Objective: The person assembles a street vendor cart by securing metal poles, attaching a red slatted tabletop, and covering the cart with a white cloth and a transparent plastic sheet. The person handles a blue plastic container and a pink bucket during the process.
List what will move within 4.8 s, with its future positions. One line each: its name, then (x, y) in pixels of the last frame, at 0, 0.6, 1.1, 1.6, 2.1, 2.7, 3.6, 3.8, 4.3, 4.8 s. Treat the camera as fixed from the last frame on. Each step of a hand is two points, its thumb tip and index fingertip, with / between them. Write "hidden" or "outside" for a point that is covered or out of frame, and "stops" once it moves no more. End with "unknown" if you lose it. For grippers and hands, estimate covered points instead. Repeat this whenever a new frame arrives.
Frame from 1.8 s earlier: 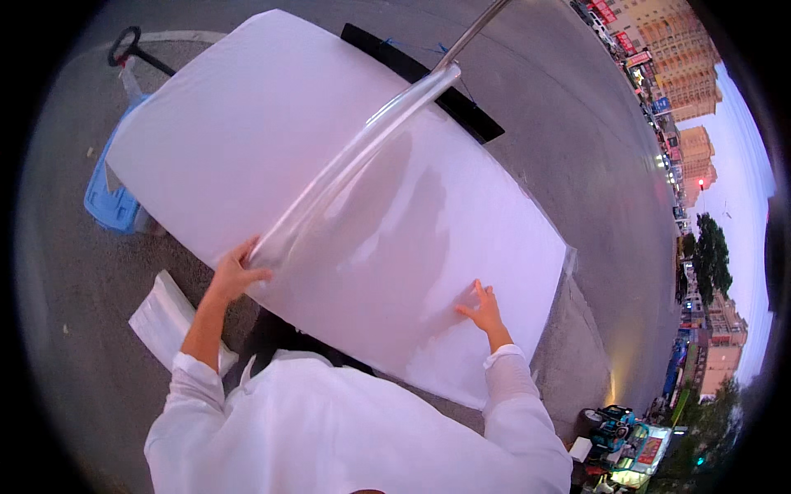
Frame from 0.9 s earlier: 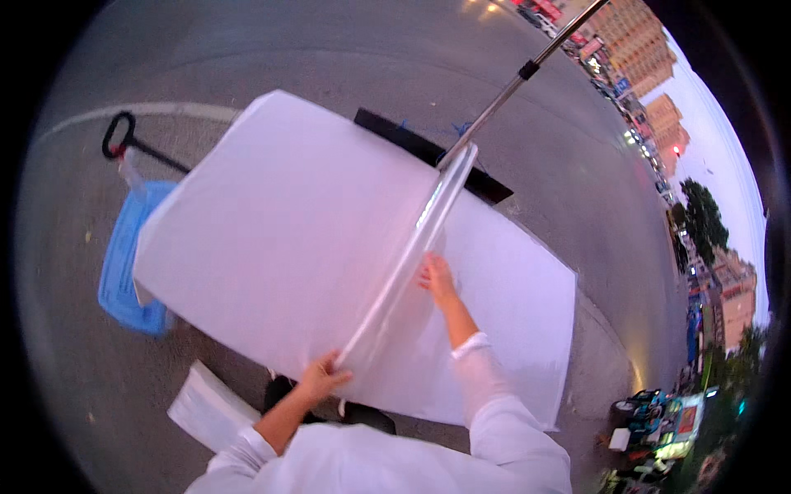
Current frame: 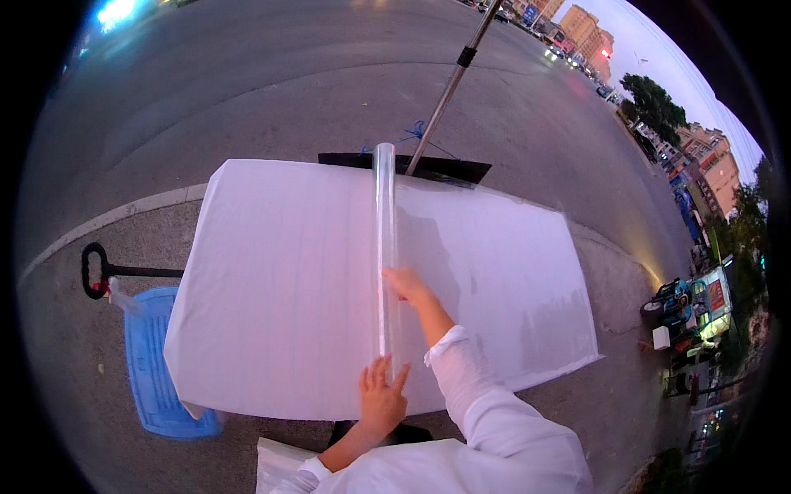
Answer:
transparent plastic sheet: (426, 272) (408, 278) (371, 275) (368, 289) (389, 315) (365, 313) (357, 303) (355, 302) (329, 298) (295, 270)
left hand: (407, 394)/(403, 362) (297, 368)/(269, 344) (234, 365)/(209, 353) (162, 342)/(151, 323) (169, 363)/(164, 349) (131, 339)/(132, 342) (172, 373)/(173, 371) (187, 368)/(180, 350) (164, 316)/(160, 302) (183, 282)/(179, 273)
right hand: (378, 272)/(395, 267) (366, 325)/(365, 284) (358, 327)/(359, 283) (366, 326)/(367, 287) (453, 396)/(467, 397) (513, 372)/(512, 376) (485, 397)/(484, 399) (481, 400)/(481, 402) (481, 393)/(488, 395) (224, 204)/(236, 192)

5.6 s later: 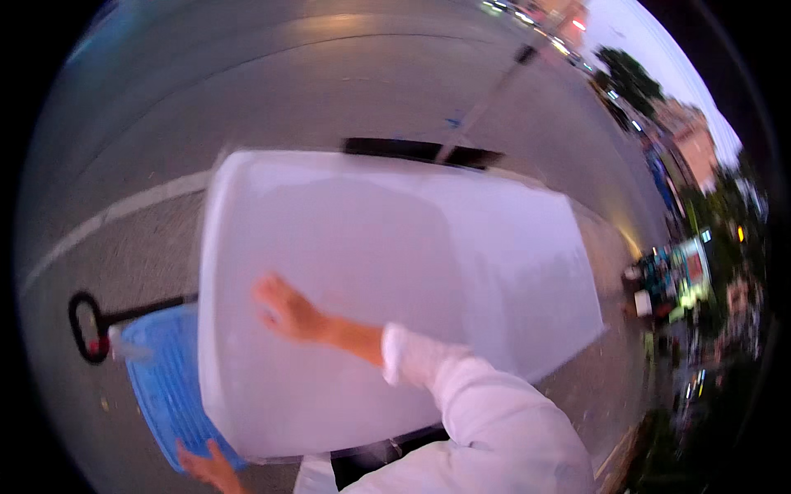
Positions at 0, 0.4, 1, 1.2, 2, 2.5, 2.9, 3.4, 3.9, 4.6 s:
left hand: (207, 438)/(193, 436) (474, 419)/(477, 415) (493, 306)/(484, 300) (487, 290)/(477, 286) (477, 298)/(469, 291) (475, 305)/(468, 297) (471, 313)/(464, 306) (474, 316)/(466, 308) (479, 326)/(470, 318) (501, 400)/(492, 392)
right hand: (265, 315)/(258, 298) (518, 399)/(518, 406) (507, 415)/(505, 415) (478, 424)/(476, 425) (515, 353)/(518, 351) (511, 338)/(513, 332) (504, 320)/(505, 313) (510, 288)/(513, 280) (534, 315)/(535, 307) (545, 381)/(536, 379)

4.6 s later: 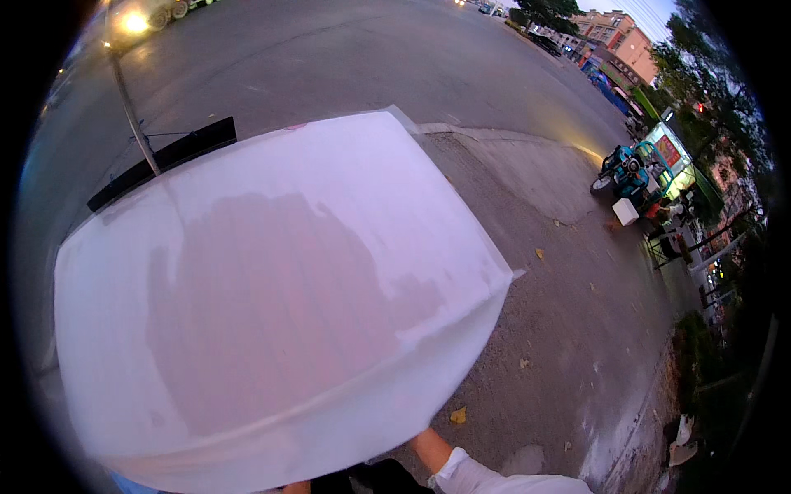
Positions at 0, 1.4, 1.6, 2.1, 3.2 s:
light blue plastic basket: hidden (558, 457) (591, 434) (495, 230) (501, 194)
light blue basket lid: hidden (558, 452) (590, 429) (484, 228) (551, 152)
left hand: (325, 434)/(313, 423) (515, 471)/(509, 460) (548, 439)/(543, 428) (411, 209)/(400, 206) (585, 233)/(571, 191)
right hand: (405, 396)/(398, 392) (586, 492)/(585, 490) (615, 473)/(610, 468) (527, 288)/(517, 286) (579, 195)/(555, 175)

